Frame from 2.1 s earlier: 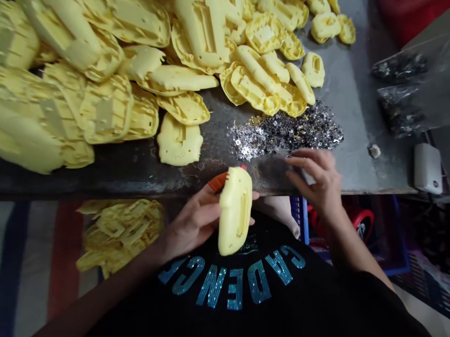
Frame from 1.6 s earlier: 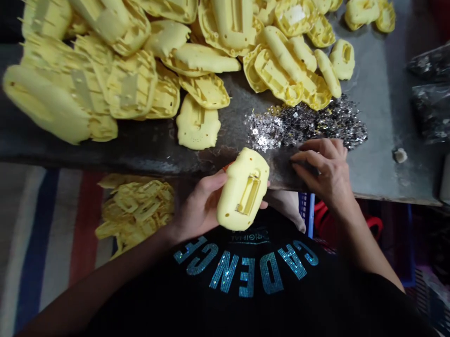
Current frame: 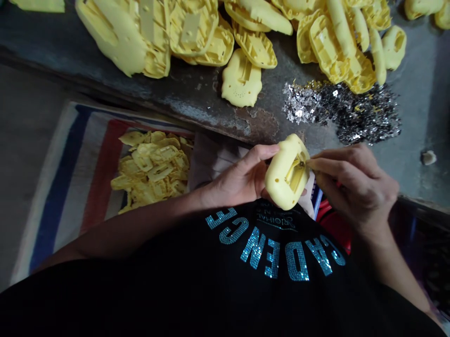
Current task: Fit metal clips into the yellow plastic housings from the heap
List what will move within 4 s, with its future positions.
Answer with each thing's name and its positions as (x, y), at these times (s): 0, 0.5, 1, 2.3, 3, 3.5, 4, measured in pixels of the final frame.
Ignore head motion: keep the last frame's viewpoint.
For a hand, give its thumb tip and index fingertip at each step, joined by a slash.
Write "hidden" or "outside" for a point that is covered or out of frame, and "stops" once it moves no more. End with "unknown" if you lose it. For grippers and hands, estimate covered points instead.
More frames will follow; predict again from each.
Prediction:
yellow plastic housing: (287, 171) (289, 174) (298, 175) hidden hidden hidden hidden
yellow plastic housing: (242, 80) (242, 80) (242, 80) (243, 94) (298, 161) (294, 167) (293, 161)
left hand: (283, 142)/(308, 151) (288, 151)/(303, 153) (301, 176)/(303, 144) unknown
right hand: (312, 172)/(300, 167) (314, 174)/(305, 170) (302, 176)/(307, 140) (240, 115)/(243, 99) (291, 202)/(286, 187) (342, 149)/(340, 149) (353, 165)/(353, 158)

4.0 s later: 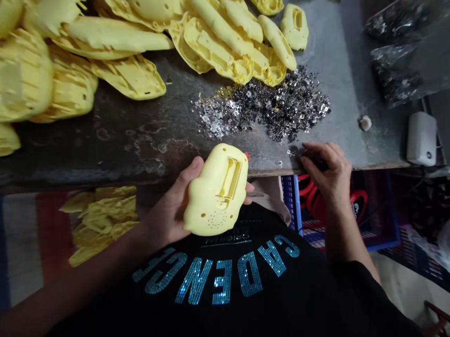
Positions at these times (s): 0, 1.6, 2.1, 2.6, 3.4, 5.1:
yellow plastic housing: (217, 190) (225, 218) (223, 220) (210, 235) (223, 243) (103, 189)
small metal clip: (298, 153) (249, 184) (251, 183) (246, 187) hidden hidden
left hand: (201, 153)/(245, 162) (231, 170)/(265, 178) (230, 179)/(262, 174) (223, 182)/(249, 192) (236, 195)/(258, 174) (162, 225)/(167, 142)
right hand: (301, 157)/(299, 150) (256, 194)/(242, 194) (266, 185)/(247, 184) (264, 188)/(238, 189) (253, 214)/(245, 186) (240, 147)/(237, 144)

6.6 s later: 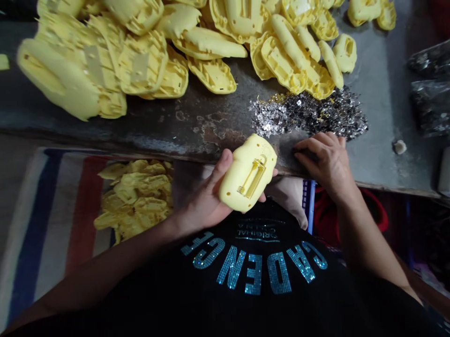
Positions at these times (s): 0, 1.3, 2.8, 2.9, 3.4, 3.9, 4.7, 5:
yellow plastic housing: (248, 173) (263, 189) (241, 169) (229, 166) (215, 166) (222, 161) (255, 179) (256, 182)
small metal clip: hidden hidden hidden hidden hidden hidden (288, 143) (295, 152)
left hand: (238, 148)/(269, 157) (255, 164)/(287, 167) (223, 156)/(255, 153) (206, 150)/(246, 150) (191, 145)/(240, 151) (195, 133)/(245, 147) (245, 160)/(272, 159) (247, 161)/(277, 164)
right hand: (299, 150)/(297, 150) (288, 188)/(270, 186) (315, 163)/(311, 163) (311, 154)/(309, 154) (281, 140)/(277, 139) (284, 144)/(283, 145) (294, 147)/(292, 148) (294, 153)/(295, 155)

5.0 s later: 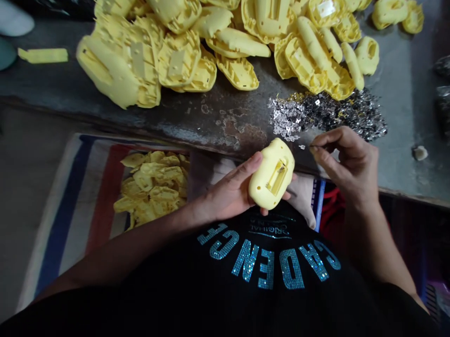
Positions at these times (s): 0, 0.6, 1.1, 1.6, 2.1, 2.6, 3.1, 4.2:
yellow plastic housing: (271, 174) (278, 185) (280, 186) (277, 185) (277, 185) (280, 188) stops
small metal clip: (311, 148) (292, 172) (290, 178) (285, 176) (285, 175) (291, 179) (294, 181) hidden
left hand: (267, 152)/(291, 159) (276, 163)/(302, 168) (280, 172)/(295, 163) (273, 166)/(293, 163) (271, 159)/(301, 169) (274, 169)/(297, 163) (281, 172)/(300, 172) (283, 180)/(293, 163)
right hand: (310, 150)/(311, 152) (296, 175)/(300, 174) (298, 173)/(304, 179) (294, 173)/(298, 178) (298, 183)/(282, 178) (291, 182)/(298, 185) (292, 181)/(304, 188) (292, 186)/(293, 156)

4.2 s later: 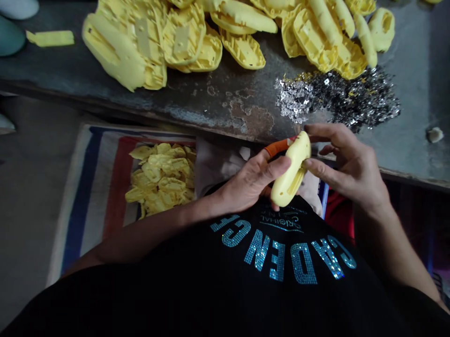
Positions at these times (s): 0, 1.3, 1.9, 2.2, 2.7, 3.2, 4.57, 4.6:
yellow plastic housing: (184, 36) (173, 37) (257, 154) (294, 161) (292, 144) (289, 150) (295, 149) (296, 149)
left hand: (295, 153)/(301, 144) (150, 182)/(131, 173) (237, 118)/(272, 135) (278, 142)/(296, 154) (277, 123)/(295, 147) (281, 123)/(298, 149) (278, 125)/(298, 151) (277, 125)/(298, 151)
right hand: (302, 165)/(302, 135) (201, 69)/(197, 64) (295, 141)/(288, 144) (340, 156)/(336, 152) (332, 139)/(332, 142) (328, 142)/(326, 143) (360, 146)/(358, 149) (361, 147)/(359, 149)

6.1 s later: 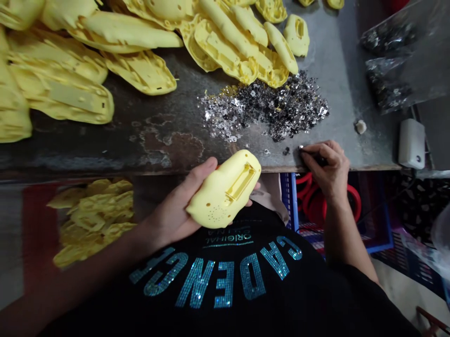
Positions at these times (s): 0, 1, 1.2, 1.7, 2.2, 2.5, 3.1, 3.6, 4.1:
yellow plastic housing: (224, 190) (231, 210) (229, 211) (227, 211) (225, 212) (234, 215) (250, 212) (186, 168) (215, 183)
small metal clip: (301, 148) (256, 183) (257, 184) (255, 183) (251, 184) hidden hidden hidden hidden
small metal clip: hidden hidden hidden hidden hidden hidden hidden (269, 151) (245, 175)
left hand: (218, 155)/(253, 172) (225, 177)/(264, 183) (225, 178)/(263, 184) unknown
right hand: (305, 153)/(303, 154) (263, 187)/(254, 190) (266, 187)/(254, 190) (267, 186)/(251, 187) (267, 188)/(249, 188) (250, 196)/(252, 182) (237, 194)/(245, 184) (277, 152)/(271, 152) (252, 180)/(249, 177)

